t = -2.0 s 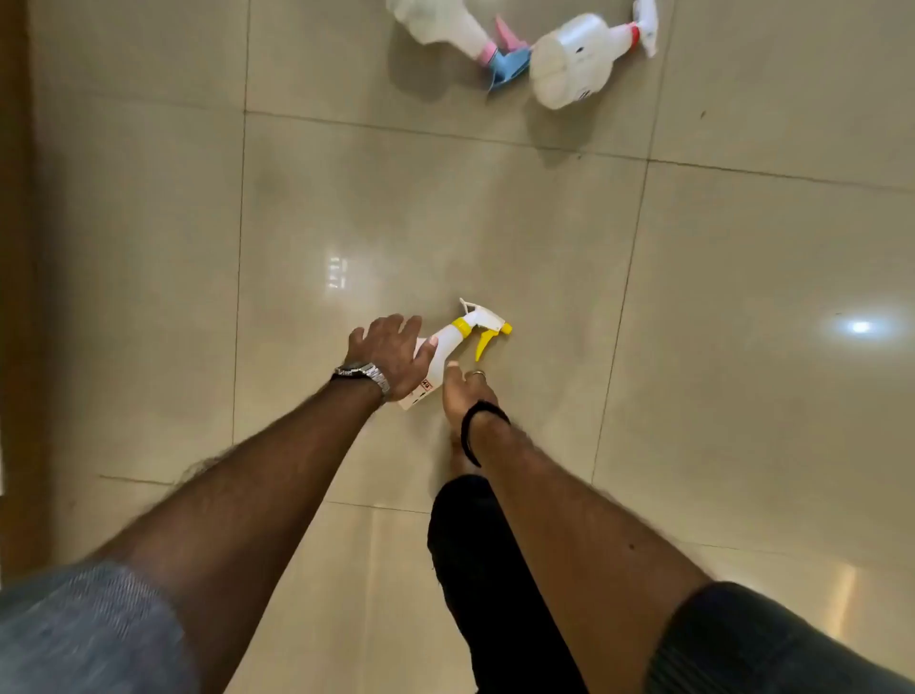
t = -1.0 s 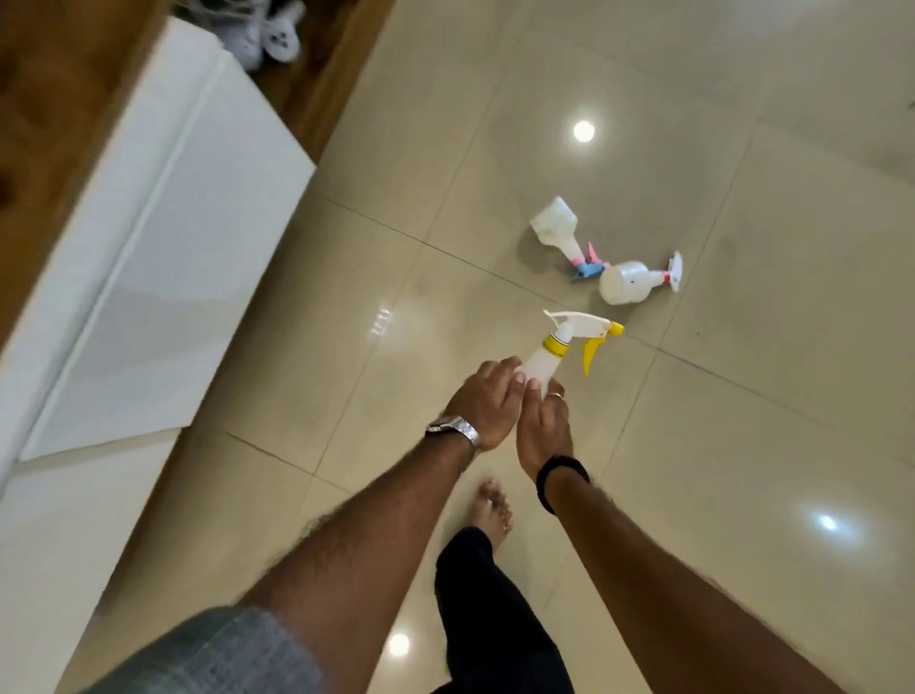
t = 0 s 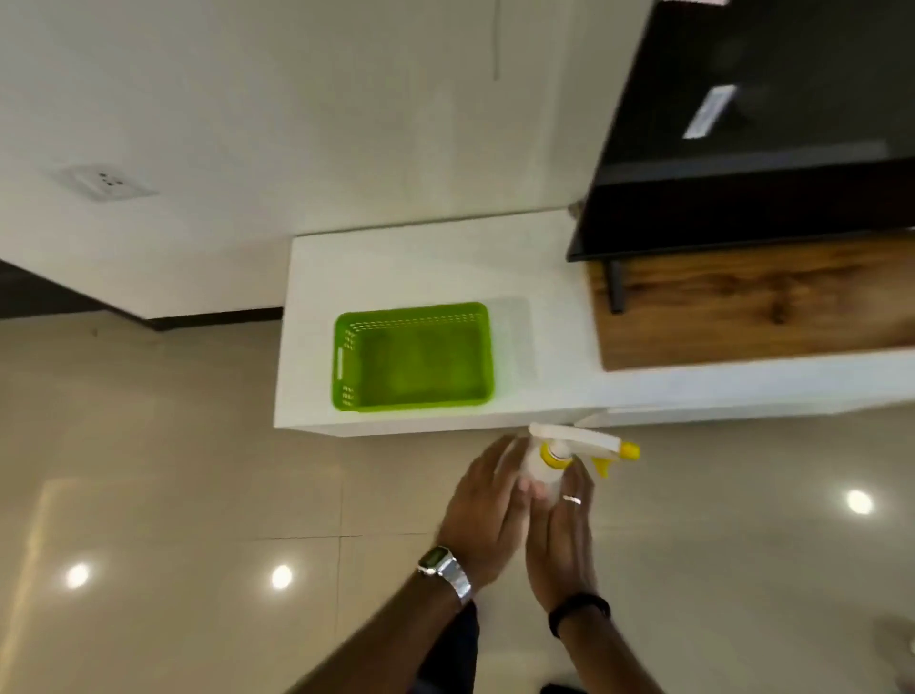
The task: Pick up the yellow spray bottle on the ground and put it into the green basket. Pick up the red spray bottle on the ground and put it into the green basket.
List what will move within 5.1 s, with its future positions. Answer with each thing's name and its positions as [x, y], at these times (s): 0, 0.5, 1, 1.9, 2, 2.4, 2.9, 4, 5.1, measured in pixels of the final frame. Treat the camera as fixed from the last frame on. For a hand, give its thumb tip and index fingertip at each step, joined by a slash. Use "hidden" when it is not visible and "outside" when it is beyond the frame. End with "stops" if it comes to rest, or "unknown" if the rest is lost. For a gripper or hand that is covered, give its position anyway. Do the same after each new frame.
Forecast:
white spray bottle with yellow trigger: [548, 464] [376, 329] [364, 338] stops
left hand: [522, 479]/[525, 437] [354, 344]/[356, 321] [352, 350]/[348, 332] [519, 483]/[510, 443] [588, 505]/[577, 454] outside outside outside outside
right hand: [540, 482]/[560, 445] [369, 346]/[384, 320] [362, 346]/[375, 331] [580, 489]/[608, 447] [649, 530]/[681, 489] outside outside outside outside

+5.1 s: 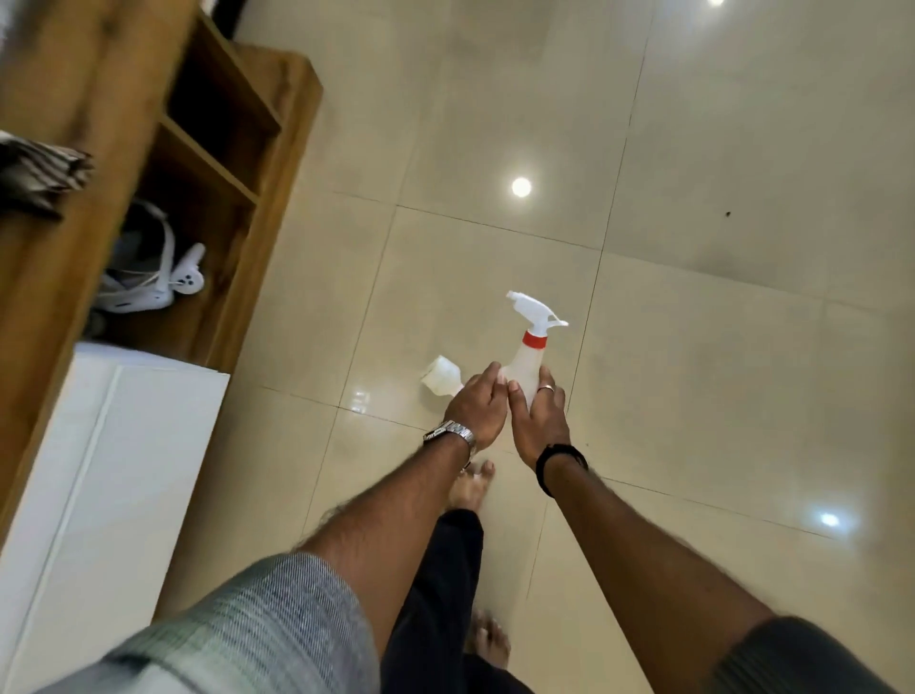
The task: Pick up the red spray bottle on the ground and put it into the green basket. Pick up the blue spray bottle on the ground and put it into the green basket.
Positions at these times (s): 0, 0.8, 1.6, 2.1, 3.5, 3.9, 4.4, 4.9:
white spray bottle with red collar: [525, 372] outside outside outside outside stops
left hand: [498, 380]/[496, 365] outside outside outside outside outside outside [318, 447]/[328, 390]
right hand: [514, 385]/[536, 368] outside outside outside outside outside outside [428, 534]/[484, 483]

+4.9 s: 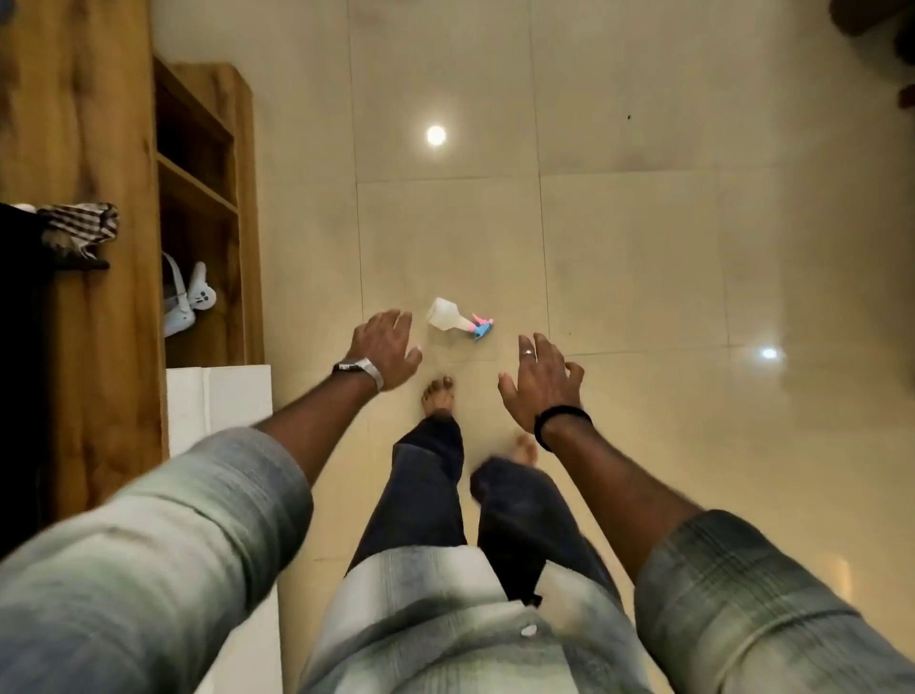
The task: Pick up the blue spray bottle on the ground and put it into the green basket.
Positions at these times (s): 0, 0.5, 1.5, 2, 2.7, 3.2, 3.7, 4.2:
spray bottle with blue and pink head: [452, 318] [452, 318] [462, 323] [457, 298] [433, 482] outside outside outside
left hand: [416, 347]/[404, 314] [428, 306]/[422, 286] [456, 320]/[448, 317] [446, 309]/[438, 300] [428, 530]/[400, 498] outside outside outside
right hand: [506, 370]/[527, 335] [488, 333]/[500, 311] [463, 320]/[455, 331] [452, 301]/[458, 301] [434, 513]/[428, 470] outside outside outside

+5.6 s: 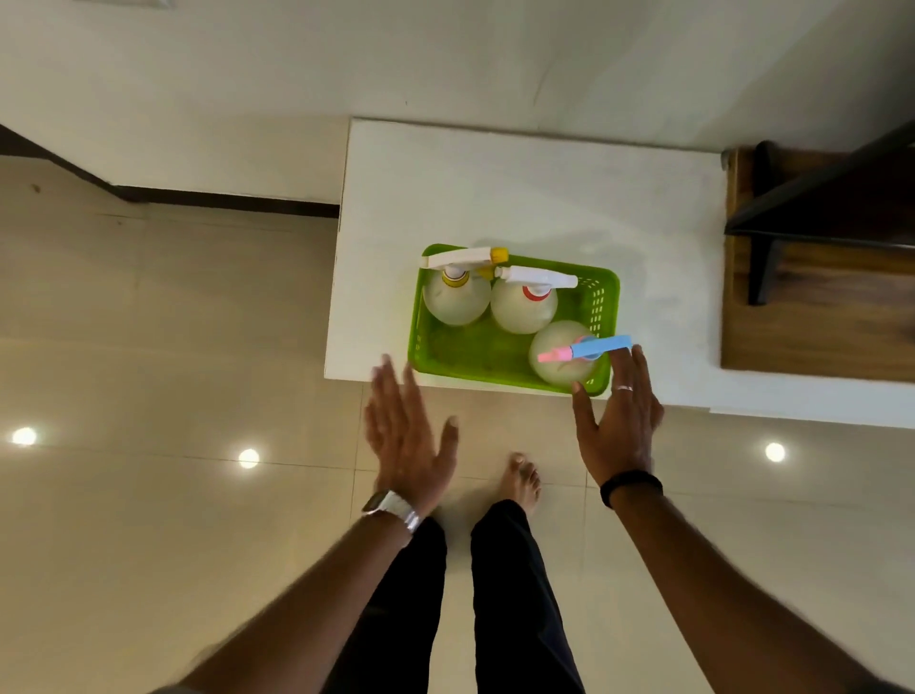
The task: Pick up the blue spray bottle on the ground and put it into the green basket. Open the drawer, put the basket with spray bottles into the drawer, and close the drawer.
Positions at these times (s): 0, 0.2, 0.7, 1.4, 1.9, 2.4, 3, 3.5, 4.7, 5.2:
white spray bottle with yellow trigger: [456, 291] [456, 291] [456, 291] [456, 291] [456, 291] [456, 291] [456, 291] [456, 291] [420, 481] [415, 481]
white spray bottle with red collar: [525, 302] [525, 302] [525, 302] [525, 302] [525, 302] [525, 302] [525, 302] [525, 302] [481, 481] [463, 484]
spray bottle with blue and pink head: [565, 352] [565, 352] [565, 352] [565, 352] [565, 352] [565, 352] [565, 352] [565, 352] [522, 525] [494, 520]
green plastic basket: [513, 321] [513, 321] [513, 321] [513, 321] [513, 321] [513, 321] [513, 321] [513, 321] [474, 500] [459, 500]
white drawer: [515, 391] [515, 391] [516, 392] [511, 403] [508, 441] [506, 478] [508, 502] stops
left hand: [453, 416]/[403, 365] [336, 393]/[309, 384] [345, 383]/[336, 370] [464, 483]/[452, 422] [458, 563]/[446, 497] [457, 642]/[440, 569] [446, 640]/[430, 576] [384, 304]/[394, 310] [370, 465]/[405, 467] [366, 460]/[395, 468]
right hand: [584, 385]/[614, 349] [580, 441]/[617, 411] [542, 443]/[554, 417] [536, 475]/[555, 422] [538, 553]/[551, 497] [530, 633]/[546, 568] [526, 641]/[545, 586] [641, 352]/[634, 351] [579, 482]/[538, 488] [536, 477]/[511, 490]

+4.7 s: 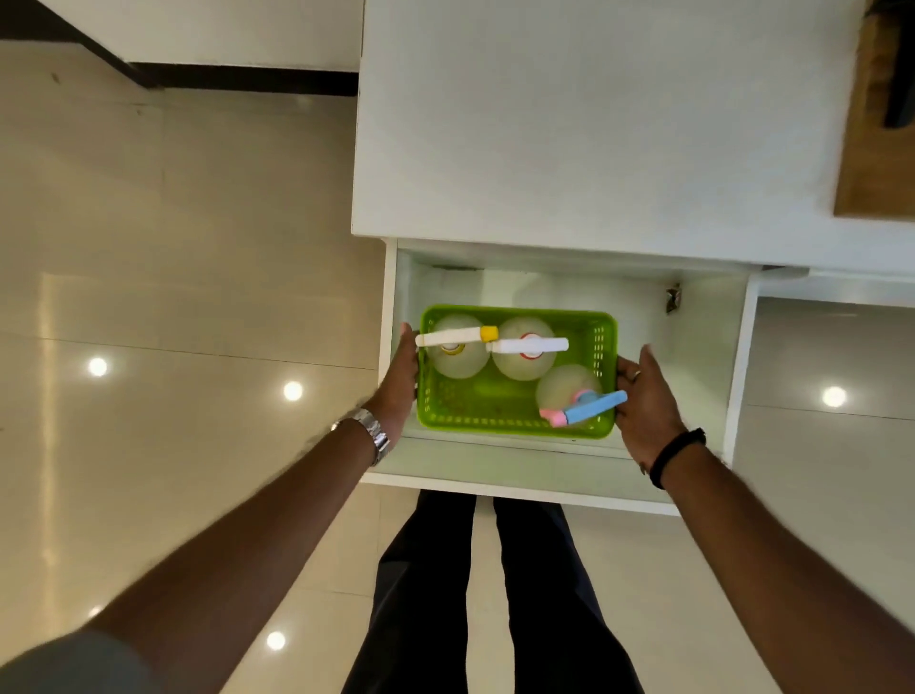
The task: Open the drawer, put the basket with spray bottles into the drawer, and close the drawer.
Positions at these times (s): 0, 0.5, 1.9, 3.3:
white spray bottle with yellow trigger: [457, 348] [451, 364] [439, 377] hidden
white spray bottle with red collar: [525, 349] [503, 369] [486, 381] hidden
spray bottle with blue and pink head: [570, 396] [536, 408] [519, 418] hidden
green plastic basket: [516, 372] [497, 388] [479, 398] hidden
white drawer: [558, 386] [558, 386] [554, 380] [575, 267]
left hand: [402, 324]/[440, 333] [399, 340]/[430, 356] [404, 481]/[441, 489] [372, 231]/[440, 266]
right hand: [639, 350]/[589, 360] [583, 363]/[554, 379] [646, 501]/[633, 514] [753, 266]/[691, 281]

